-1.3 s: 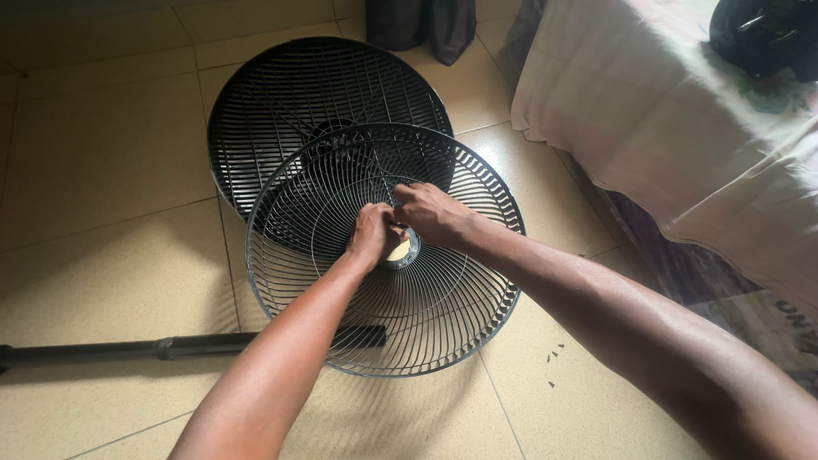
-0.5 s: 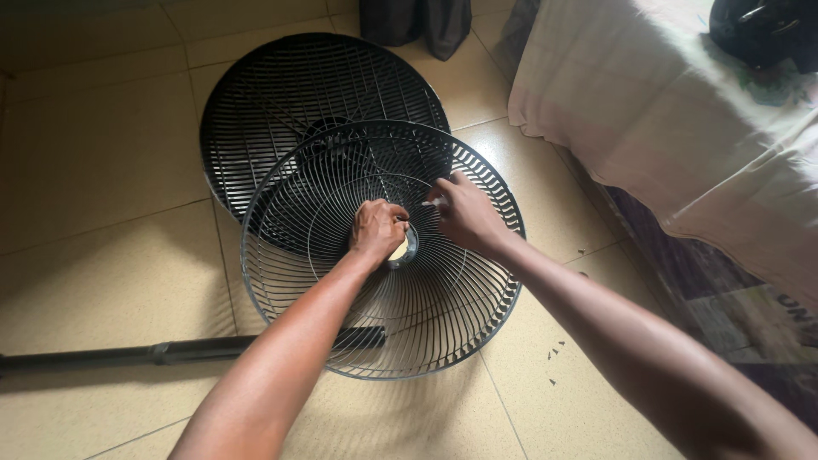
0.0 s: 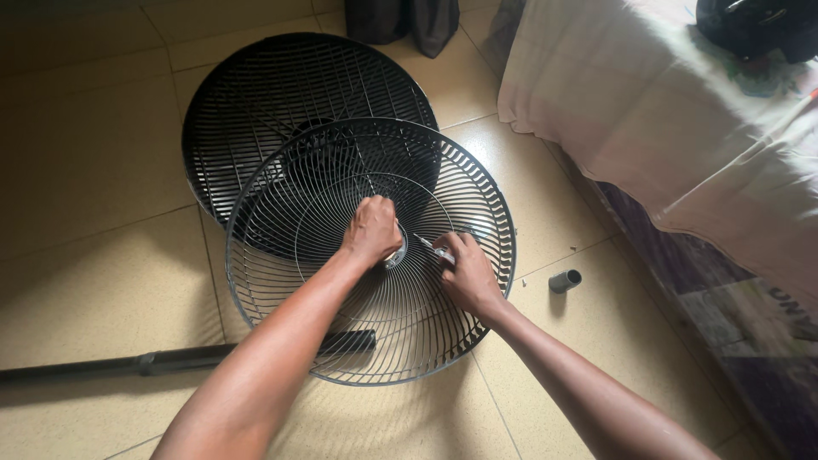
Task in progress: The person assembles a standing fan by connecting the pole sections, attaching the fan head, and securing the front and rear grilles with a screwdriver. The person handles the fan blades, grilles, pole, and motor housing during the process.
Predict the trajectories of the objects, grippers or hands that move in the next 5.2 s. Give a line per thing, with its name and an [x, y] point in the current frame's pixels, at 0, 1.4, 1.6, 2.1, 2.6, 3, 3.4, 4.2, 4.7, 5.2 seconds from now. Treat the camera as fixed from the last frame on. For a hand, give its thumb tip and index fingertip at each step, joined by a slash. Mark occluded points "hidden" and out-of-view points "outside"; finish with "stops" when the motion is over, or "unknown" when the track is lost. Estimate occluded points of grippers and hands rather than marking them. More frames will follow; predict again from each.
small clear-handled screwdriver: [438, 253] [406, 259] [407, 260] [430, 249] [556, 241] [635, 235] [502, 239] [404, 256] stops
left hand: [390, 218]/[388, 216] [372, 266]/[385, 260] [371, 266]/[385, 259] [371, 264]/[384, 255] [471, 258]/[504, 231] [488, 233]/[503, 214] [379, 241]/[382, 231] [369, 273]/[381, 258] stops
right hand: [450, 268]/[439, 248] [413, 256]/[415, 258] [415, 256]/[414, 258] [431, 250]/[426, 247] [548, 239]/[540, 237] [645, 231]/[637, 227] [515, 242]/[511, 241] [414, 254]/[405, 253] [411, 254]/[408, 253] [408, 251]/[412, 255]

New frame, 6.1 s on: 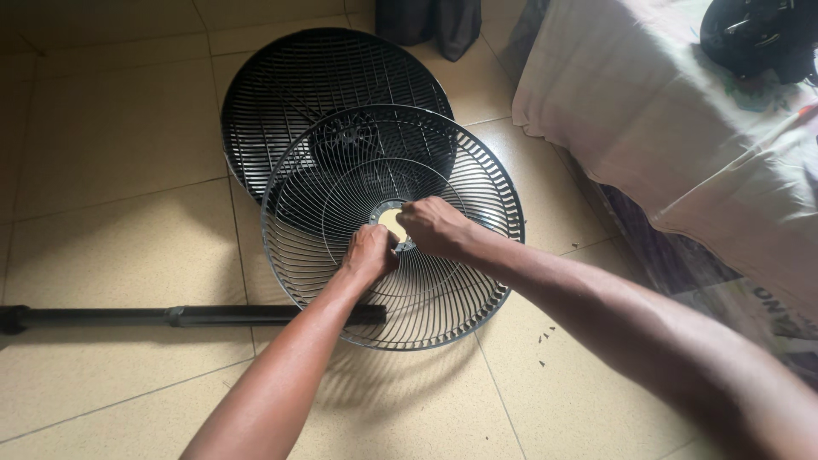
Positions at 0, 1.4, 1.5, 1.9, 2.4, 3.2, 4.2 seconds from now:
small clear-handled screwdriver: [406, 238] [409, 234] [407, 234] [411, 236] [415, 237] [449, 239] [450, 257]
left hand: [388, 251]/[396, 241] [386, 250]/[400, 239] [388, 250]/[398, 239] [390, 249]/[402, 238] [398, 246]/[406, 239] [400, 245]/[402, 241] [411, 245]/[398, 232]
right hand: [415, 224]/[414, 226] [416, 227]/[414, 226] [418, 228]/[421, 229] [429, 235]/[422, 223] [428, 238]/[420, 224] [466, 252]/[463, 241] [460, 258]/[463, 259]

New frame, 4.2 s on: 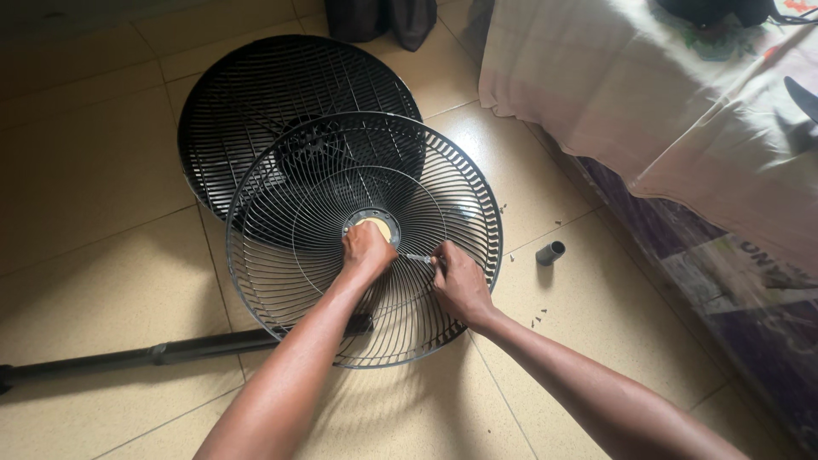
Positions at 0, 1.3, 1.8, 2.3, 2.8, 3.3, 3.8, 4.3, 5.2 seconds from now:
black wire fan grille with yellow hub: [372, 234] [368, 242] [368, 242] [342, 242] [348, 242] stops
small clear-handled screwdriver: [426, 259] [577, 181] [605, 202] [504, 185] [448, 220] [576, 160] [569, 290] [565, 276] [347, 233]
left hand: [389, 251]/[374, 239] [523, 271]/[524, 272] [526, 269]/[536, 279] [350, 251]/[342, 231] [372, 289]/[340, 249] [376, 290]/[338, 247] [375, 292]/[339, 250] [377, 291]/[340, 247] [379, 299]/[306, 236]
right hand: [435, 259]/[439, 260] [575, 193]/[562, 197] [604, 213]/[590, 219] [514, 193]/[507, 190] [450, 213]/[450, 211] [590, 172]/[585, 164] [552, 292]/[558, 294] [549, 276]/[562, 291] [358, 228]/[350, 229]

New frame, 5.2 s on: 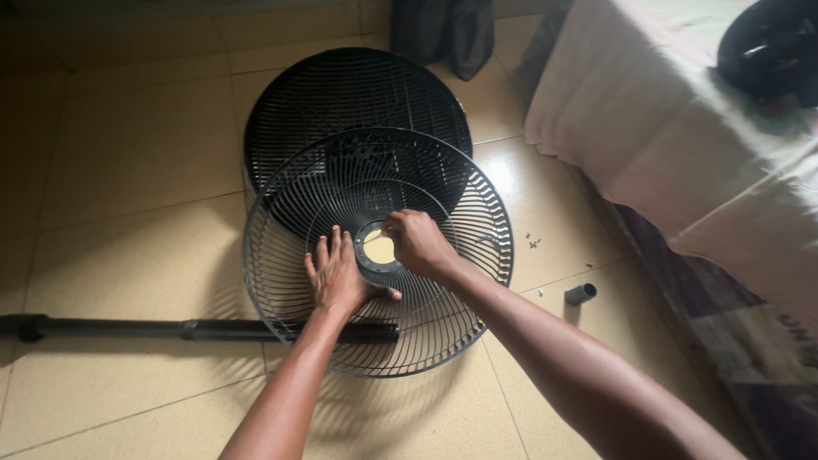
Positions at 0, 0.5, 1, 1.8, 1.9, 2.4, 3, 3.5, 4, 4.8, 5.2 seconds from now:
small clear-handled screwdriver: [382, 234] [370, 227] [368, 223] [365, 219] [364, 220] [367, 220] [355, 227] [352, 229] [357, 229] [367, 226] [368, 225]
right hand: [394, 230]/[385, 231] [382, 227]/[371, 224] [386, 222]/[371, 219] [379, 216]/[367, 213] [379, 215]/[367, 216] [380, 214]/[368, 215] [352, 226]/[337, 223] [357, 228]/[343, 226] [369, 228]/[345, 219] [377, 224]/[372, 222] [370, 219]/[378, 221]

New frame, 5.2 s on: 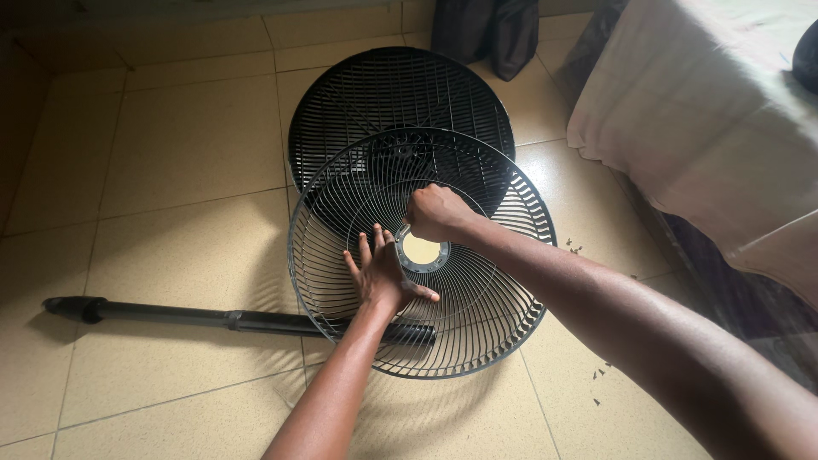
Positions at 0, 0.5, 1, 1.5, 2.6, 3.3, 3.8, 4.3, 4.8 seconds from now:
small clear-handled screwdriver: [406, 227] [406, 229] [400, 230] [398, 234] [467, 257] [465, 277] [472, 268] [469, 270] [476, 269]
left hand: [442, 302]/[386, 228] [442, 303]/[387, 228] [441, 300]/[384, 228] [441, 300]/[384, 229] [395, 244]/[396, 242] [391, 224]/[386, 227] [237, 257]/[232, 254] [290, 366]/[289, 358] [286, 370]/[283, 357]
right hand: [409, 222]/[416, 223] [407, 224]/[421, 225] [410, 228]/[415, 225] [406, 227]/[401, 223] [482, 275]/[470, 252] [470, 286]/[470, 274] [485, 285]/[478, 267] [476, 280]/[469, 265] [482, 278]/[475, 267]

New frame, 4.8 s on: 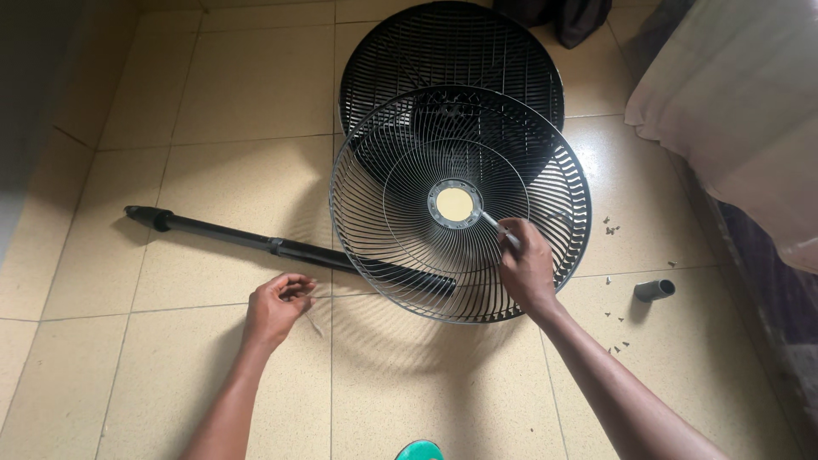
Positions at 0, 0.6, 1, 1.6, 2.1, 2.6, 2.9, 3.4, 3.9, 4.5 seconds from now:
black wire fan grille with yellow hub: [454, 204] [456, 213] [458, 197] [473, 176] [447, 157] [475, 187] [476, 195] [477, 202] [476, 205] [474, 210]
small clear-handled screwdriver: [501, 230] [614, 243] [607, 255] [624, 247] [582, 265] [471, 224] [445, 214] [435, 224] [431, 226] [424, 230]
left hand: [314, 299]/[312, 288] [364, 217]/[300, 199] [339, 208]/[338, 209] [321, 167]/[378, 170] [379, 163]/[435, 169] [377, 177]/[431, 182] [374, 182]/[427, 188] [376, 188]/[428, 194] [376, 193]/[428, 199] [376, 198]/[428, 202]
right hand: [507, 239]/[501, 228] [575, 249]/[606, 258] [576, 256]/[590, 261] [590, 252]/[588, 250] [546, 269]/[547, 273] [483, 232]/[494, 179] [450, 226]/[472, 198] [449, 237]/[472, 207] [451, 238]/[466, 215] [443, 241]/[458, 227]

